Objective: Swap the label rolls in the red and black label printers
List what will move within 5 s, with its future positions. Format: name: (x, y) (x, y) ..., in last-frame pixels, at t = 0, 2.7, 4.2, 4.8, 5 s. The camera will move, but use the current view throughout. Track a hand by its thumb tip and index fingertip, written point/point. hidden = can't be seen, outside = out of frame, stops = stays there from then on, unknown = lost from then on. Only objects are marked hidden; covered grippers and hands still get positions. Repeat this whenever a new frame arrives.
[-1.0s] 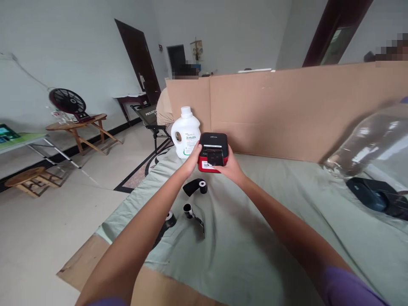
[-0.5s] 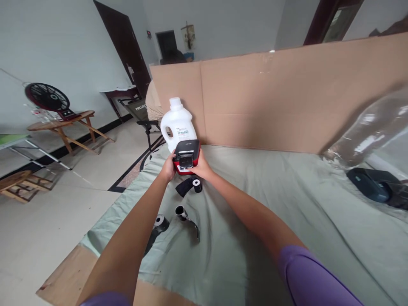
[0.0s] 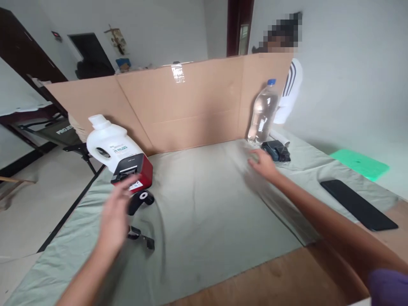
left hand: (133, 190)/(140, 177) (185, 171)/(182, 165) (205, 193)/(208, 180) stops
right hand: (247, 160)/(246, 152) (165, 220)/(157, 218) (165, 221)/(159, 230) stops

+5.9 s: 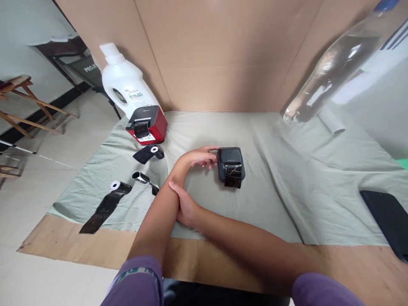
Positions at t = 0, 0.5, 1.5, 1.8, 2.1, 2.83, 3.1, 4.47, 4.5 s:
left hand: (216, 162)/(222, 151) (217, 162)/(222, 152) (216, 164)/(220, 152) (212, 171)/(221, 157) (208, 168)/(221, 160) (208, 168)/(219, 159) (207, 171)/(219, 160) (207, 168)/(220, 162) (206, 168)/(220, 162)
right hand: (169, 180)/(164, 184) (168, 181)/(163, 184) (250, 146)/(244, 142) (238, 150)/(234, 144) (241, 149)/(243, 139) stops

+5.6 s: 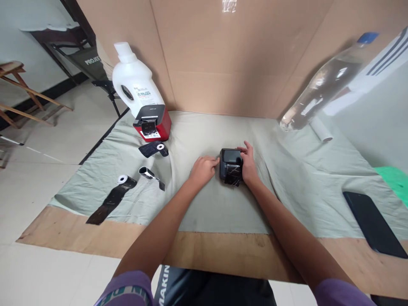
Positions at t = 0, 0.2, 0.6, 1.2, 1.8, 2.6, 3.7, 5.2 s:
small black label printer: (231, 166) (230, 166) (232, 166) (232, 166) (231, 165) (231, 165) (230, 151) (233, 161)
black label roll with white core: hidden hidden hidden hidden hidden (233, 166) (150, 142) (161, 151)
black label roll with long strip: (125, 181) (125, 181) (125, 181) (125, 181) (125, 181) (125, 181) (125, 181) (228, 159)
left hand: (211, 164)/(221, 162) (211, 164)/(220, 162) (215, 162)/(221, 168) (212, 163)/(220, 161) (210, 165)/(217, 147) (213, 167)/(221, 148) (218, 164)/(223, 151) (215, 164)/(224, 154)
right hand: (241, 153)/(242, 142) (241, 153)/(243, 141) (243, 152)/(243, 142) (247, 146)/(241, 146) (245, 147)/(241, 144) (240, 149)/(237, 143) (144, 144)/(145, 138) (232, 159)/(227, 156)

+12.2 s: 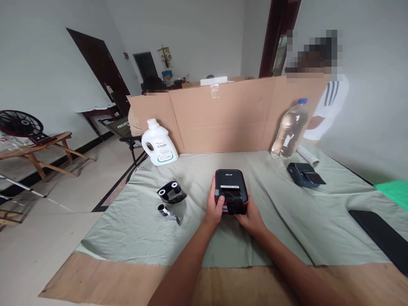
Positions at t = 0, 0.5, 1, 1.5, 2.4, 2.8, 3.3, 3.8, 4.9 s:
red and black label printer: (231, 190) (232, 192) (231, 193) (231, 194) (231, 202) (234, 208) (232, 204) stops
right hand: (232, 208)/(239, 186) (233, 209)/(239, 187) (232, 211)/(239, 187) (231, 212)/(246, 185) (239, 215)/(245, 189) (240, 218)/(245, 192) (239, 217)/(240, 198) (238, 217)/(240, 198) (240, 216)/(241, 190)

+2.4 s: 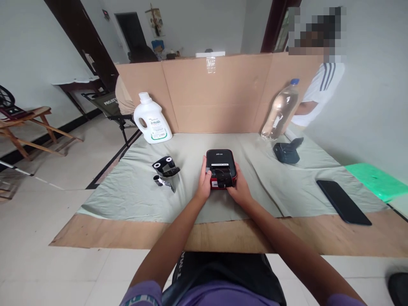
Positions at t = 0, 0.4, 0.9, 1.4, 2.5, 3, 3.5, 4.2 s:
glossy black label roll: hidden hidden hidden hidden hidden (220, 173) (218, 166) (186, 143)
right hand: (227, 183)/(234, 162) (228, 185)/(233, 163) (227, 184)/(229, 168) (226, 184)/(229, 169) (227, 183)/(230, 162) (233, 185)/(228, 162) (222, 168)/(219, 170) (184, 143)/(185, 140)

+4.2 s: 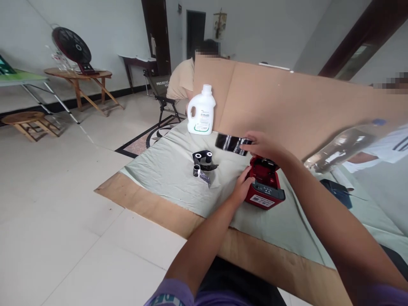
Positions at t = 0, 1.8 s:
thin label roll with hollow core: (198, 172) (255, 170)
glossy black label roll: (242, 146) (223, 149)
left hand: (254, 177)/(253, 166) (244, 167)/(251, 168)
right hand: (242, 146)/(241, 143) (260, 171)/(260, 167)

